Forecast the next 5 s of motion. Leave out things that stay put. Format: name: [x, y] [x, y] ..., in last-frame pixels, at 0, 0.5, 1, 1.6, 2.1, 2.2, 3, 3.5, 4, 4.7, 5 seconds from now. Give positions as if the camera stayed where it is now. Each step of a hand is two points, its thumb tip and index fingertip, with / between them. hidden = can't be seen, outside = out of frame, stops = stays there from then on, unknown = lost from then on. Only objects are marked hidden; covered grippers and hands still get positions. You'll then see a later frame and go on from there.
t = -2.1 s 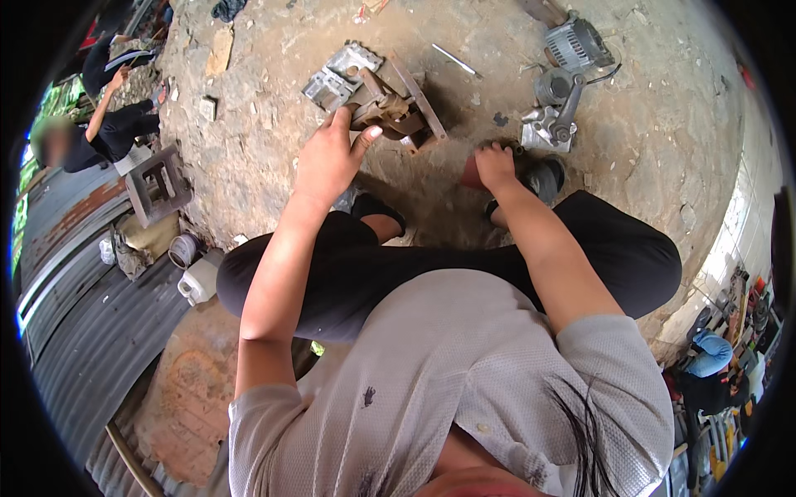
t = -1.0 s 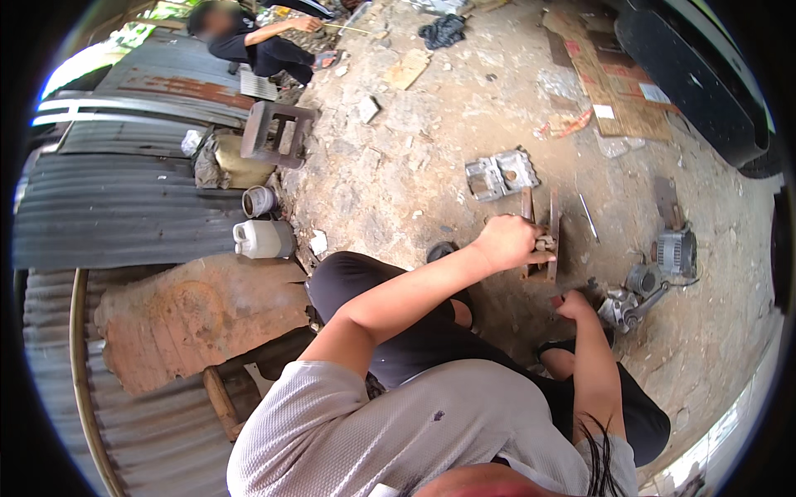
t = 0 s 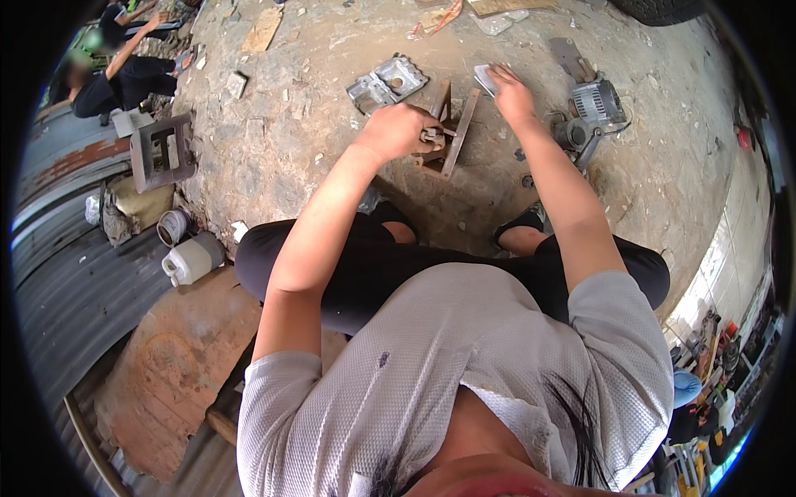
red sandpaper piece: [486, 78] [475, 101] [483, 111] [484, 106] [489, 102] [510, 104] [470, 106] [503, 84] [501, 93] [518, 83] [486, 106]
left hand: [429, 148]/[434, 129] [437, 150]/[438, 130] [448, 154]/[445, 136] [439, 147]/[440, 130] [436, 147]/[439, 130] [436, 145]/[439, 128] [437, 147]/[441, 130] [440, 150]/[444, 131] stops
right hand: [499, 91]/[481, 74] [495, 111]/[476, 91] [480, 107]/[478, 107] [477, 97]/[475, 96] [488, 94]/[486, 90] [502, 93]/[501, 92] [478, 111]/[462, 101] [513, 95]/[507, 74] [496, 91]/[494, 86] [511, 83]/[511, 77] [491, 99]/[491, 92]

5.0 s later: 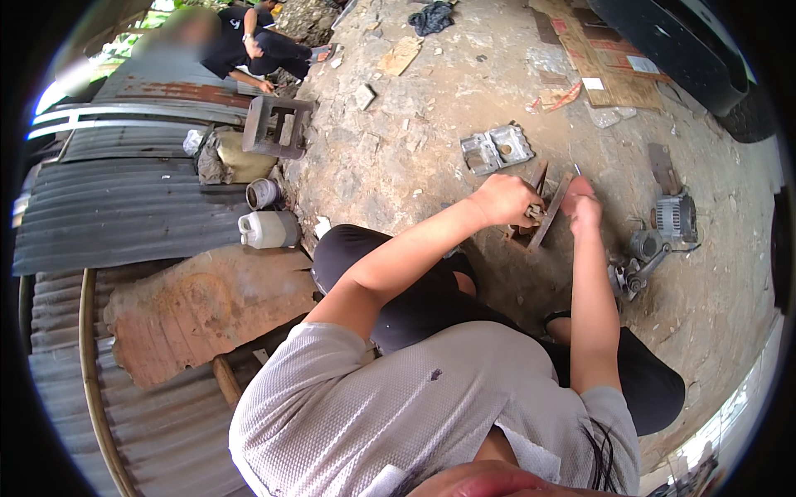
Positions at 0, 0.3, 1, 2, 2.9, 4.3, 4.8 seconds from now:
rusty metal pedal bracket: [541, 211] [536, 214] [541, 217] [545, 206] [535, 207] [528, 206] [526, 204]
red sandpaper piece: [577, 195] [588, 177] [558, 188] [558, 249] stops
thin silver metal tool: [577, 171] [577, 171] [577, 171] [582, 182] [594, 196] [573, 222] [574, 230]
left hand: [527, 225]/[538, 208] [525, 225]/[535, 208] [528, 224]/[537, 210] [536, 222]/[540, 206] [508, 205]/[509, 184] [480, 191]/[482, 171] [480, 193]/[481, 171]
right hand: [584, 189]/[586, 183] [586, 184]/[584, 170] [578, 193]/[562, 180] [589, 190]/[590, 188] [591, 186]/[588, 187] [571, 216]/[570, 215] [570, 220]/[568, 218]

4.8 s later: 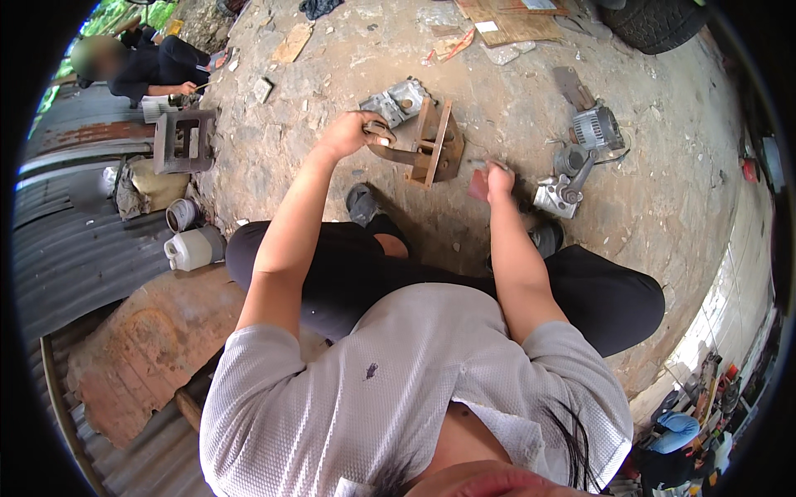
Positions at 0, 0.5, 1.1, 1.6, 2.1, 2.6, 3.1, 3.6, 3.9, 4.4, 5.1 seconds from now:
thin silver metal tool: [493, 164] [486, 152] [479, 157] [479, 147] [488, 161] [483, 145] [488, 155] [488, 138] [485, 143] [486, 155] [494, 120]
left hand: [385, 144]/[382, 123] [380, 143]/[378, 126] [374, 141]/[372, 125] [377, 141]/[372, 126] [383, 142]/[378, 124] [390, 141]/[385, 121] [389, 143]/[383, 123] [389, 145]/[386, 124] [391, 143]/[385, 125] [391, 143]/[382, 124] [415, 148]/[407, 126]
right hand: [486, 157]/[484, 155] [484, 154]/[482, 154] [476, 153]/[474, 152] [476, 149]/[474, 148] [484, 156]/[483, 155] [485, 146]/[482, 145] [485, 151]/[483, 151] [484, 140]/[481, 139] [481, 144]/[479, 143] [482, 150]/[481, 151] [497, 116]/[492, 122]

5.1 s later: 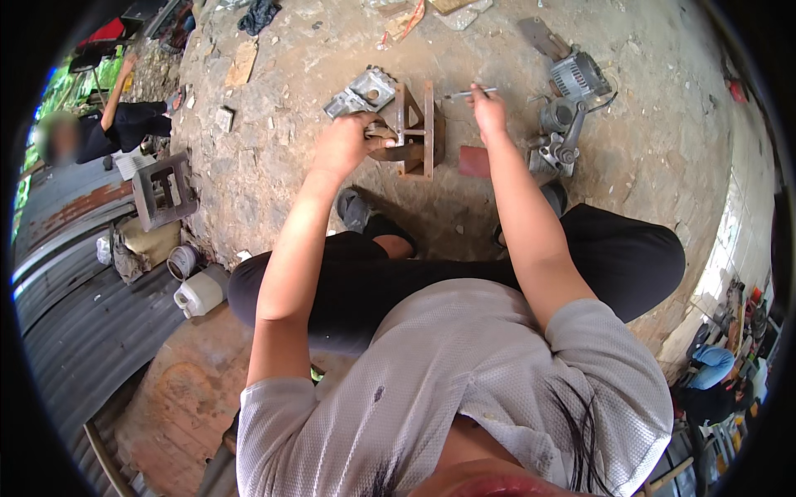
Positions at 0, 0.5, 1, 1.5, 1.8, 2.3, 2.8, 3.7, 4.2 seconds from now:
red sandpaper piece: [474, 162] [474, 162] [474, 162] [474, 162] [474, 162] [474, 162] [474, 162] [474, 167] [469, 111]
thin silver metal tool: [470, 93] [473, 110] [468, 96] [470, 92] [477, 95] [476, 104] [500, 112] [501, 126] [501, 126]
right hand: [472, 88]/[469, 95] [470, 102]/[467, 105] [467, 92]/[463, 93] [480, 88]/[474, 90] [480, 89]/[473, 91] [481, 94]/[475, 98] [497, 97]/[494, 109] [477, 171]/[485, 156] [464, 118]/[470, 112]

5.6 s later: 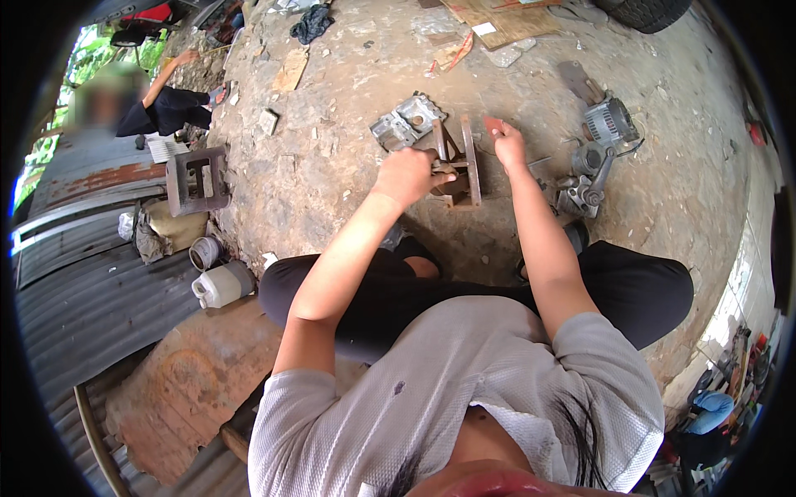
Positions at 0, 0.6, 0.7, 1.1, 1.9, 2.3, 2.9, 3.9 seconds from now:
rusty metal pedal bracket: [458, 164] [449, 167] [451, 165] [447, 170] [433, 166] [435, 170] [439, 169] [449, 172]
red sandpaper piece: [495, 127] [506, 136] [507, 138] [500, 132] [476, 172] [467, 158] [469, 172] [470, 176]
left hand: [453, 181]/[430, 164] [421, 123]/[414, 115] [416, 119]/[412, 116] [414, 138]/[408, 133] [392, 120]/[382, 123] [394, 114]/[382, 122] [378, 114]/[367, 124] [396, 197]/[402, 139]
right hand: [495, 128]/[495, 119] [503, 128]/[502, 119] [504, 130]/[502, 121] [497, 125]/[495, 117] [477, 159]/[477, 153] [467, 166]/[462, 158] [466, 175]/[462, 158] [455, 180]/[451, 163]

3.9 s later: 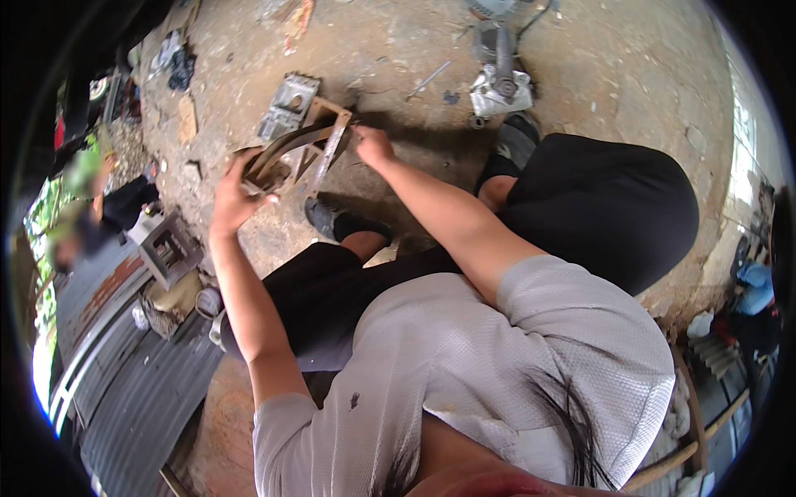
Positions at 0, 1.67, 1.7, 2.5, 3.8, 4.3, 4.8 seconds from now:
rusty metal pedal bracket: [321, 147] [323, 146] [322, 146] [321, 142] [322, 148] [323, 152] [322, 164]
red sandpaper piece: [354, 133] [360, 125] [359, 125] [355, 118] [371, 125] [407, 159] [407, 159]
left hand: [282, 200]/[256, 147] [279, 144]/[255, 151] [279, 145]/[255, 151] [269, 149]/[248, 158] [283, 132]/[257, 132] [278, 155]/[250, 143] [297, 183]/[267, 174]
right hand: [362, 137]/[350, 122] [375, 118]/[363, 115] [374, 116]/[362, 111] [372, 111]/[357, 107] [374, 109]/[367, 112] [399, 132]/[404, 120] [441, 88]/[442, 84]

